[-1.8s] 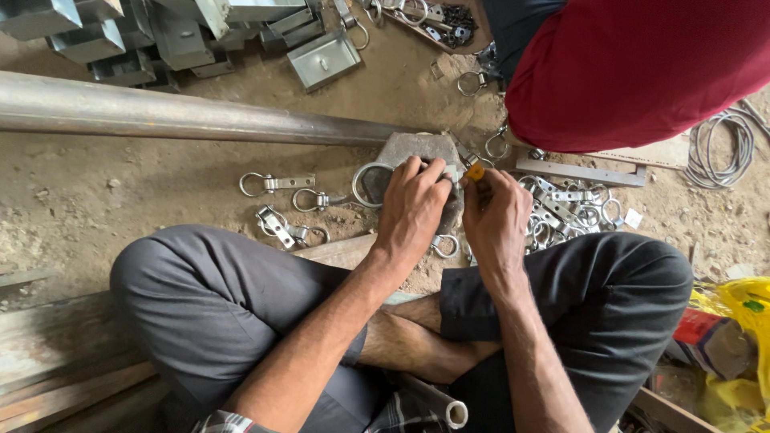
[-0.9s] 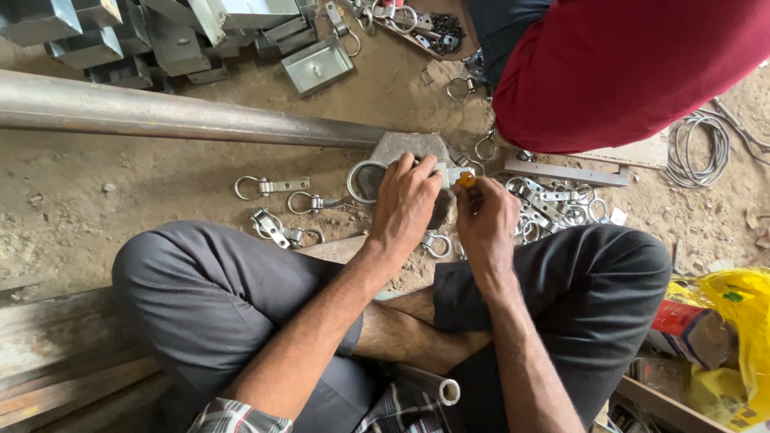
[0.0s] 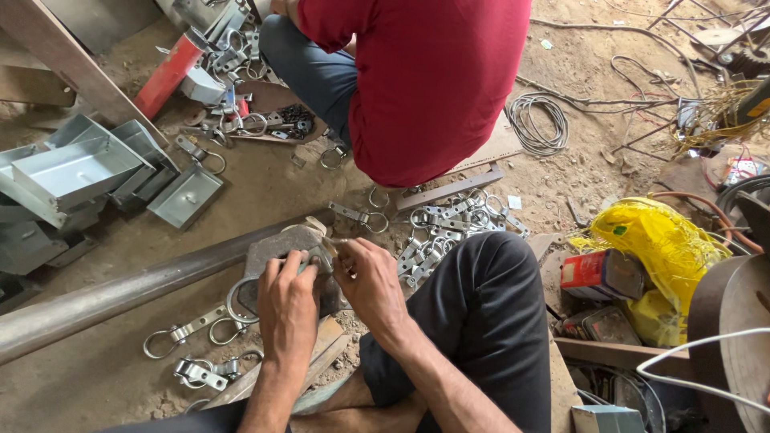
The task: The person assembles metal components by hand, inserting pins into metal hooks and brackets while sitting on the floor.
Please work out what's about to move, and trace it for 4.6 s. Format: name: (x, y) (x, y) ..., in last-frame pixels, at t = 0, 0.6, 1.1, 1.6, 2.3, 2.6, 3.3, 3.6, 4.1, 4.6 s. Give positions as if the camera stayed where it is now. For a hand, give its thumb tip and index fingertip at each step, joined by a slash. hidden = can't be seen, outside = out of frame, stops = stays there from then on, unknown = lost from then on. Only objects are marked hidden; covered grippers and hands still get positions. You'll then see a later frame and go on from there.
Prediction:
small yellow plastic tool: (337, 251) (326, 254) (325, 255) (320, 248) (336, 261) (342, 235) (319, 244) (314, 242) (338, 252) (374, 267)
left hand: (304, 275)/(310, 259) (306, 278)/(312, 262) (307, 277)/(311, 264) (308, 279)/(310, 271) (310, 272)/(312, 272) (308, 266)/(311, 261) (302, 269)/(305, 262) (303, 272)/(306, 265) (321, 275)/(310, 264) (328, 284)/(314, 262)
right hand: (335, 260)/(332, 244) (332, 268)/(329, 249) (333, 268)/(328, 250) (327, 261)/(325, 246) (345, 270)/(342, 254) (347, 249)/(350, 243) (328, 254)/(329, 249) (322, 250)/(322, 244) (355, 260)/(354, 249) (390, 260)/(384, 254)

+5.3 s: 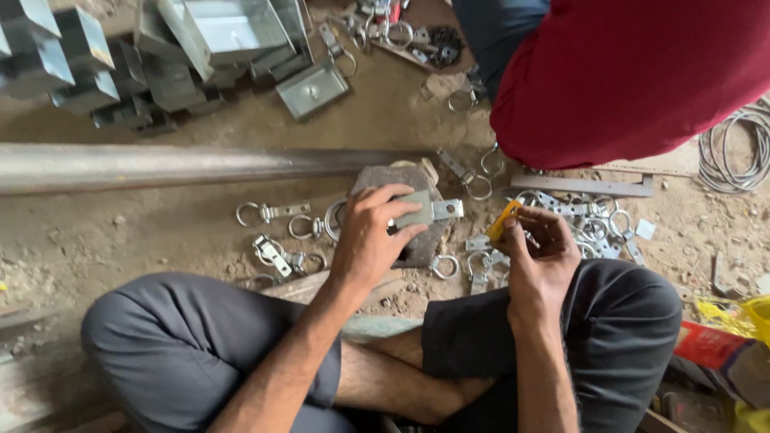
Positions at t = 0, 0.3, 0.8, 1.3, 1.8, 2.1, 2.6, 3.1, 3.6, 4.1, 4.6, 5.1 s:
small yellow plastic tool: (503, 220) (503, 221) (498, 223) (500, 220) (494, 223) (491, 224) (486, 226) stops
right hand: (512, 222)/(520, 214) (508, 221)/(526, 205) (502, 222)/(519, 202) (507, 222)/(519, 204) (497, 221)/(508, 203) (495, 223)/(504, 204) stops

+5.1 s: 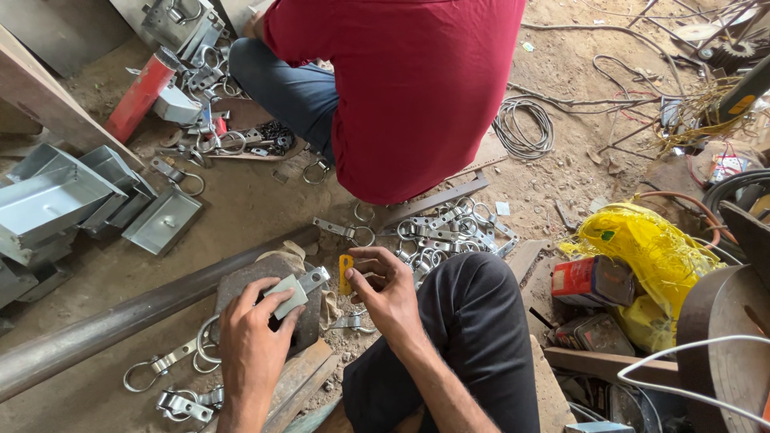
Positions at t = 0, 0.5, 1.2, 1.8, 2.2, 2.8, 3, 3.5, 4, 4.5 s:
small yellow plastic tool: (345, 274) (345, 273) (347, 275) (347, 271) (347, 271) (347, 270) (348, 271) (344, 270) (295, 332) (289, 357)
small square metal plate: (286, 296) (286, 296) (287, 296) (286, 295) (286, 296) (285, 296) (285, 295) (280, 289) (238, 285) (242, 292)
left hand: (300, 314)/(288, 294) (301, 313)/(288, 293) (301, 313)/(288, 294) (299, 313)/(286, 294) (299, 313)/(286, 294) (300, 313)/(286, 294) (299, 313)/(286, 294) (292, 302)/(271, 275) (255, 302)/(206, 272) (258, 310)/(216, 275)
right hand: (346, 271)/(350, 251) (347, 270)/(350, 251) (349, 272)/(350, 251) (349, 274)/(350, 249) (349, 275)/(351, 250) (348, 274)/(350, 250) (349, 274)/(351, 250) (346, 274)/(346, 251) (297, 329)/(289, 308) (292, 354)/(281, 339)

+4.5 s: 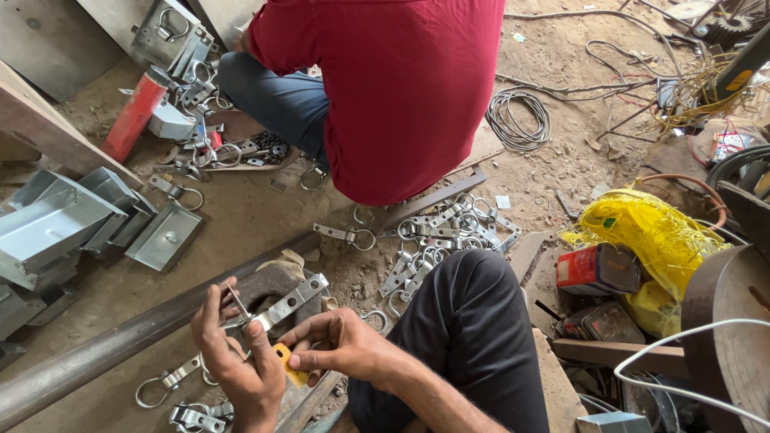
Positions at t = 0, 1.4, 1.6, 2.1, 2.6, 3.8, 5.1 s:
small yellow plastic tool: (291, 364) (303, 391) (304, 391) (306, 393) (306, 389) (306, 374) (305, 376)
small square metal plate: (239, 303) (266, 307) (268, 307) (270, 308) (269, 306) (271, 307) (274, 311)
left hand: (256, 320)/(213, 288) (285, 323)/(246, 293) (286, 322)/(247, 292) (287, 325)/(250, 292) (286, 321)/(251, 288) (288, 323)/(253, 289) (290, 323)/(258, 292)
right hand: (294, 362)/(283, 347) (296, 374)/(287, 365) (297, 377)/(286, 368) (300, 380)/(288, 371) (299, 377)/(287, 367) (299, 359)/(290, 351) (296, 359)/(293, 349)

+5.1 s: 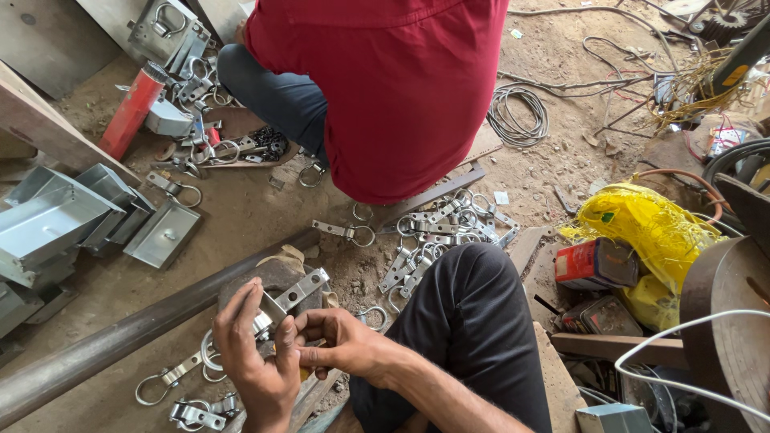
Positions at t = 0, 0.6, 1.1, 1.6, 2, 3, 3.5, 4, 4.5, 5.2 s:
small yellow plastic tool: (304, 372) (307, 362) (308, 374) (301, 370) (299, 383) (312, 288) (319, 286) (321, 283) (318, 285) (336, 287)
small square metal plate: (273, 307) (274, 300) (280, 302) (261, 302) (255, 306) (304, 291) (314, 296) (316, 299) (314, 301) (325, 309)
left hand: (289, 319)/(257, 288) (290, 308)/(258, 278) (296, 314)/(263, 285) (279, 312)/(243, 284) (273, 315)/(238, 288) (315, 311)/(297, 274) (324, 321)/(310, 284) (325, 321)/(312, 279) (327, 323)/(313, 283) (323, 322)/(323, 284)
right hand: (295, 356)/(292, 346) (297, 348)/(288, 342) (295, 360)/(288, 355) (292, 354)/(288, 349) (290, 366)/(285, 358) (316, 297)/(315, 289) (319, 297)/(320, 289) (322, 293)/(324, 285) (323, 295)/(323, 285) (346, 293)/(341, 278)

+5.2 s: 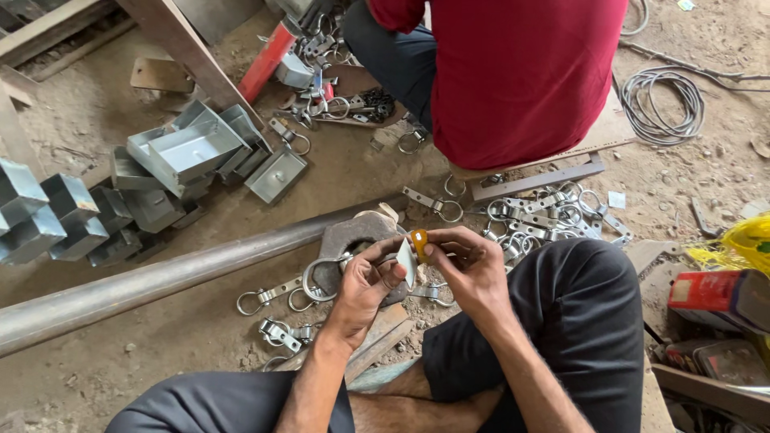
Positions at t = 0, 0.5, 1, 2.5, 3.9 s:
small yellow plastic tool: (420, 243) (409, 247) (400, 251) (391, 259) (392, 262)
small square metal plate: (407, 261) (400, 260) (392, 264) (383, 258) (384, 252)
left hand: (404, 271)/(408, 238) (405, 276)/(404, 245) (395, 278)/(391, 245) (390, 278)/(383, 242) (389, 276)/(380, 238)
right hand: (429, 251)/(427, 236) (416, 257)/(415, 244) (408, 259)/(405, 247) (399, 272)/(396, 260) (398, 271)/(397, 262)

